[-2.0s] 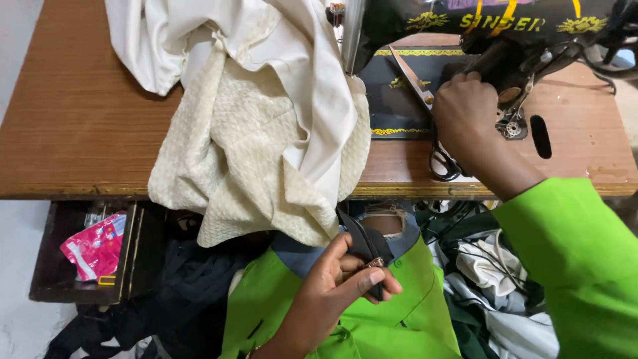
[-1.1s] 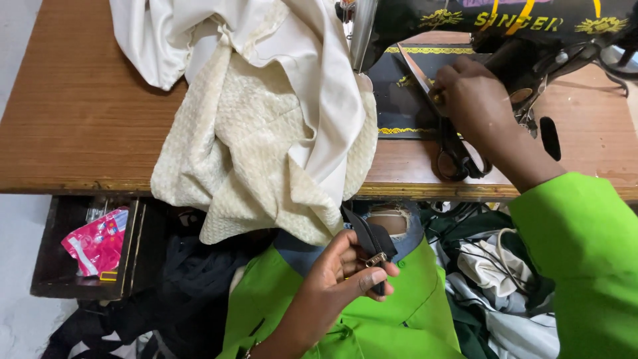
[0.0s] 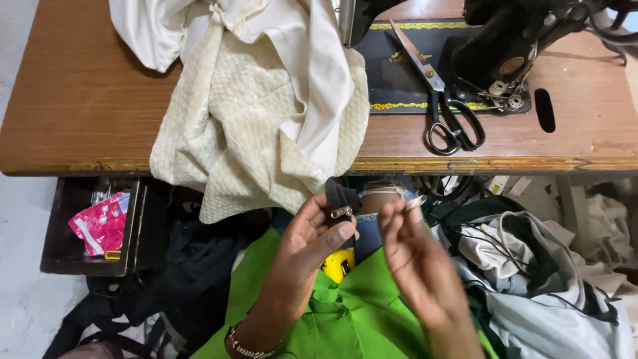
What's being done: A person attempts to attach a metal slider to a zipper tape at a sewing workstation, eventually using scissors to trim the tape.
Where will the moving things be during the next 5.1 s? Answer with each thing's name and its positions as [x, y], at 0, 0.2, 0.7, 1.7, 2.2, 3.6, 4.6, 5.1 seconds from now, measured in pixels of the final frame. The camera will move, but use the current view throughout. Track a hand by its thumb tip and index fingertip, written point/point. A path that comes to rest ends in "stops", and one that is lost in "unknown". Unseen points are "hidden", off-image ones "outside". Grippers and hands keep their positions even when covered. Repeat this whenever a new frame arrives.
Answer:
black zipper tape: [341, 199] [341, 199] [368, 209] [370, 222] [373, 229] [387, 235] [382, 243] [380, 244]
small metal zipper slider: [414, 203] [410, 224] [410, 246] [399, 246] [390, 253] [382, 264] [388, 272] [383, 274]
left hand: [349, 226]/[348, 193] [350, 228]/[349, 199] [380, 232]/[378, 209] [389, 246]/[375, 229] [379, 254]/[369, 232] [376, 256]/[365, 259] [384, 272]/[373, 270] [374, 266]/[368, 264]
right hand: [415, 213]/[403, 204] [414, 233]/[411, 217] [412, 256]/[419, 248] [402, 259]/[412, 253] [392, 264]/[401, 260] [398, 252]/[392, 247] [396, 239]/[399, 238] [400, 252]/[386, 251]

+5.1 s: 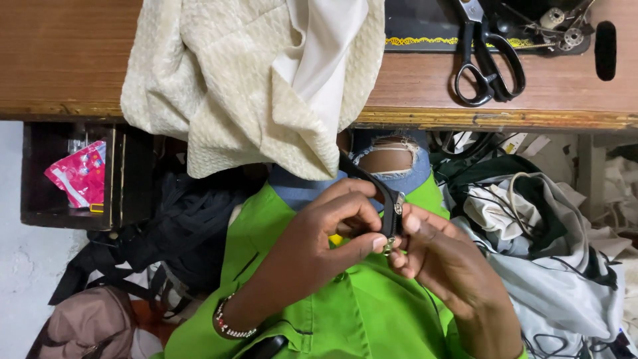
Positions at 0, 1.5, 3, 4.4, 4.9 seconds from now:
black zipper tape: [388, 211] [398, 204] [390, 200] [374, 190] [377, 176]
small metal zipper slider: [389, 245] [385, 233] [381, 222] [360, 209] [377, 206]
left hand: [379, 239]/[372, 236] [372, 225]/[367, 223] [368, 224]/[365, 218] [355, 205]/[360, 196] [368, 205]/[364, 204]
right hand: [409, 220]/[392, 218] [402, 232]/[405, 231] [387, 223]/[389, 224] [366, 215]/[382, 225] [386, 203]/[384, 217]

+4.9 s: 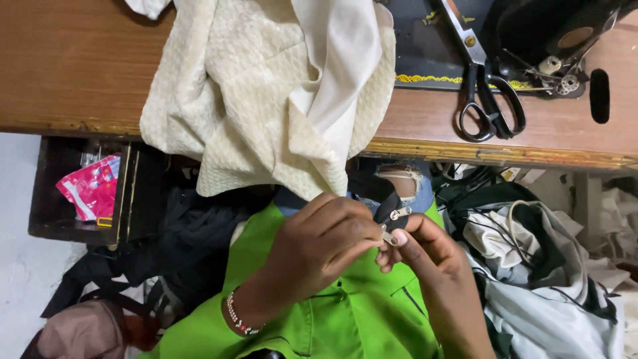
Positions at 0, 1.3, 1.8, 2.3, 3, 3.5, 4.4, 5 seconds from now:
black zipper tape: [387, 207] [361, 253] [326, 283] [414, 333] [393, 239] [454, 216] [486, 256] [461, 258]
small metal zipper slider: [387, 236] [358, 237] [273, 204] hidden hidden hidden hidden hidden
black-handled tailor scissors: [477, 58] [477, 58] [477, 58] [477, 58] [479, 76] [481, 199] [482, 328] [538, 210]
left hand: [379, 236]/[375, 235] [349, 233]/[350, 230] [265, 203]/[267, 200] outside/[426, 337] [391, 241]/[388, 248] [451, 214]/[436, 223] [510, 265]/[492, 265] [456, 270]/[460, 248]
right hand: [394, 233]/[392, 246] [362, 256]/[372, 262] unknown

